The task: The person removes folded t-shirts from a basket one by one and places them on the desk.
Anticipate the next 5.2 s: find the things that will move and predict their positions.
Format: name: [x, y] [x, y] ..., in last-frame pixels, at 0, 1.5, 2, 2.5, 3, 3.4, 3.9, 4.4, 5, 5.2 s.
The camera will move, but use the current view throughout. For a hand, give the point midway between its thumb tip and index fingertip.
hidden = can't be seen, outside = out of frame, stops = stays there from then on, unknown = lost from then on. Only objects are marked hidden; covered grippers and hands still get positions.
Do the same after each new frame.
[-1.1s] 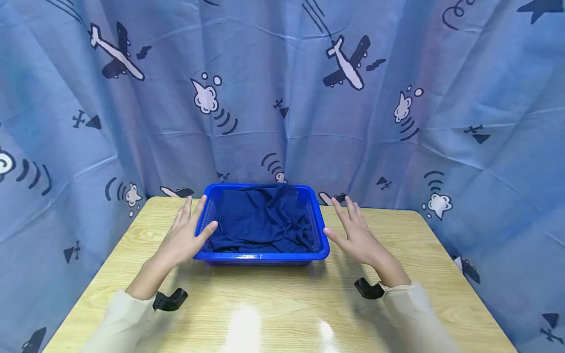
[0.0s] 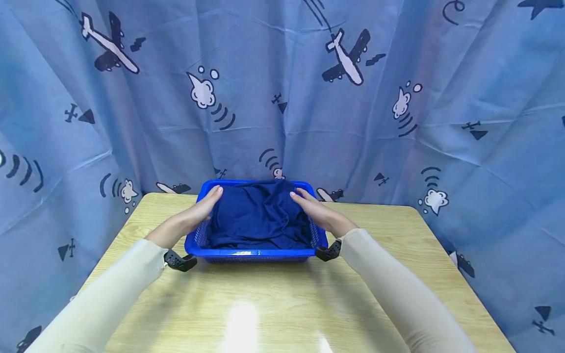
navy blue t-shirt: [259, 216] [259, 216] [258, 216] [258, 216] [258, 213] [259, 208] [265, 198] [278, 194] [294, 190] [305, 180]
left hand: [230, 187] [237, 197] [244, 206] [247, 218] [245, 208] [243, 198] [244, 184] [253, 180] [267, 174] [276, 164]
right hand: [304, 191] [302, 192] [293, 197] [285, 213] [289, 202] [295, 192] [306, 176] [318, 173] [334, 164] [345, 153]

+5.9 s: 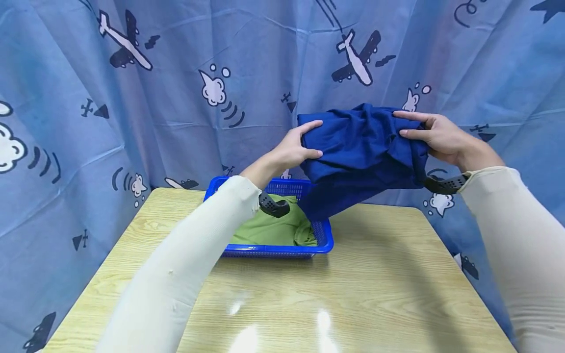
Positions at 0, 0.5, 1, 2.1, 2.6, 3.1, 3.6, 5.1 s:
navy blue t-shirt: [362, 154] [382, 167] [387, 169] [374, 220] [373, 221] [374, 221] [371, 227] [370, 226]
left hand: [332, 137] [355, 154] [364, 159] [356, 204] [353, 204] [354, 206] [350, 206] [298, 203]
right hand: [403, 123] [422, 134] [425, 140] [407, 201] [408, 205] [408, 206] [407, 212] [338, 202]

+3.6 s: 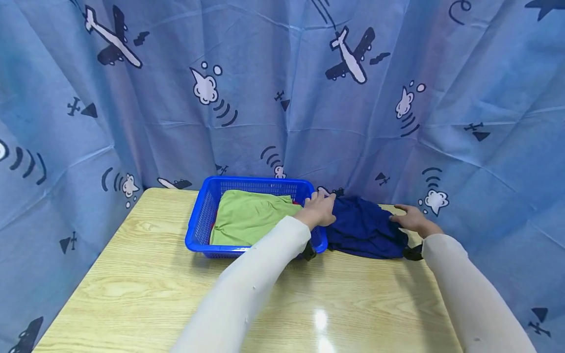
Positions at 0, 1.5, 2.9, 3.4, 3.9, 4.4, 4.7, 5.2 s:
left hand: [344, 205] [291, 203] [244, 209] [248, 208] [250, 217] [247, 217] [247, 214] [246, 208]
right hand: [402, 211] [332, 202] [299, 210] [295, 212] [288, 218] [291, 219] [293, 214] unknown

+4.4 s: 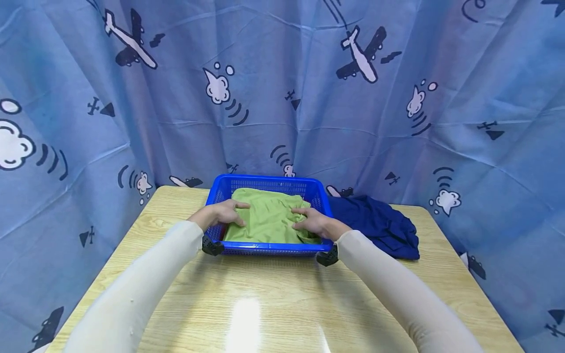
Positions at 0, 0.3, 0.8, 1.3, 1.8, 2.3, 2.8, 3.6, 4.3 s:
light green t-shirt: [268, 218] [270, 217] [272, 215] [272, 211] [275, 208] [280, 203] [294, 200] [325, 200] [360, 210]
left hand: [258, 215] [257, 212] [256, 206] [254, 201] [255, 195] [260, 189] [272, 187] [300, 187] [334, 194]

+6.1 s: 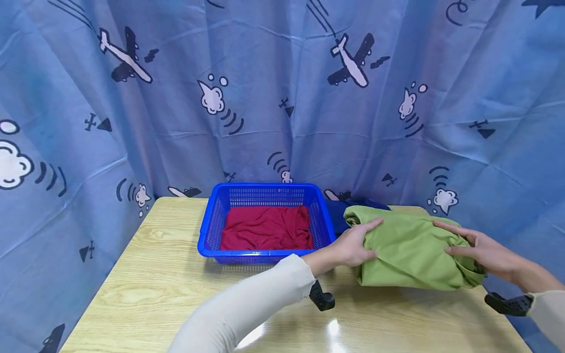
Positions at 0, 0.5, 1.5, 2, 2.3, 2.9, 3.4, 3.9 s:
light green t-shirt: [412, 248] [420, 264] [395, 283] [396, 282] [396, 281] [397, 282] [402, 279] [402, 279]
left hand: [390, 235] [396, 252] [372, 278] [371, 276] [372, 277] [372, 279] [361, 274] [348, 254]
right hand: [448, 233] [452, 244] [427, 272] [426, 271] [426, 272] [432, 269] [434, 251] [389, 232]

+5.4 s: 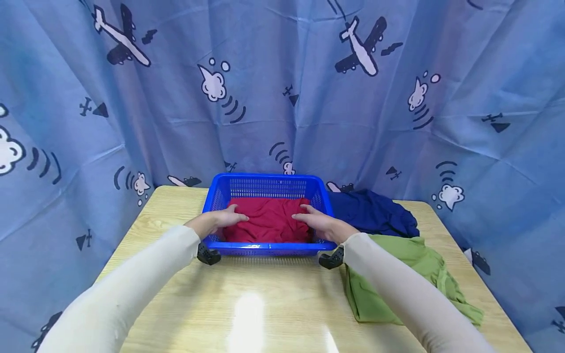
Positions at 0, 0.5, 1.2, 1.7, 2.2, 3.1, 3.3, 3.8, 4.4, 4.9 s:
red t-shirt: [267, 220] [269, 221] [269, 219] [268, 218] [268, 218] [269, 214] [271, 210] [277, 204] [297, 197] [334, 200]
left hand: [252, 211] [256, 213] [259, 204] [260, 211] [257, 218] [256, 202] [256, 198] [259, 192] [273, 186] [305, 188]
right hand: [306, 210] [306, 212] [300, 219] [298, 218] [298, 223] [304, 208] [307, 203] [316, 196] [337, 187] [373, 188]

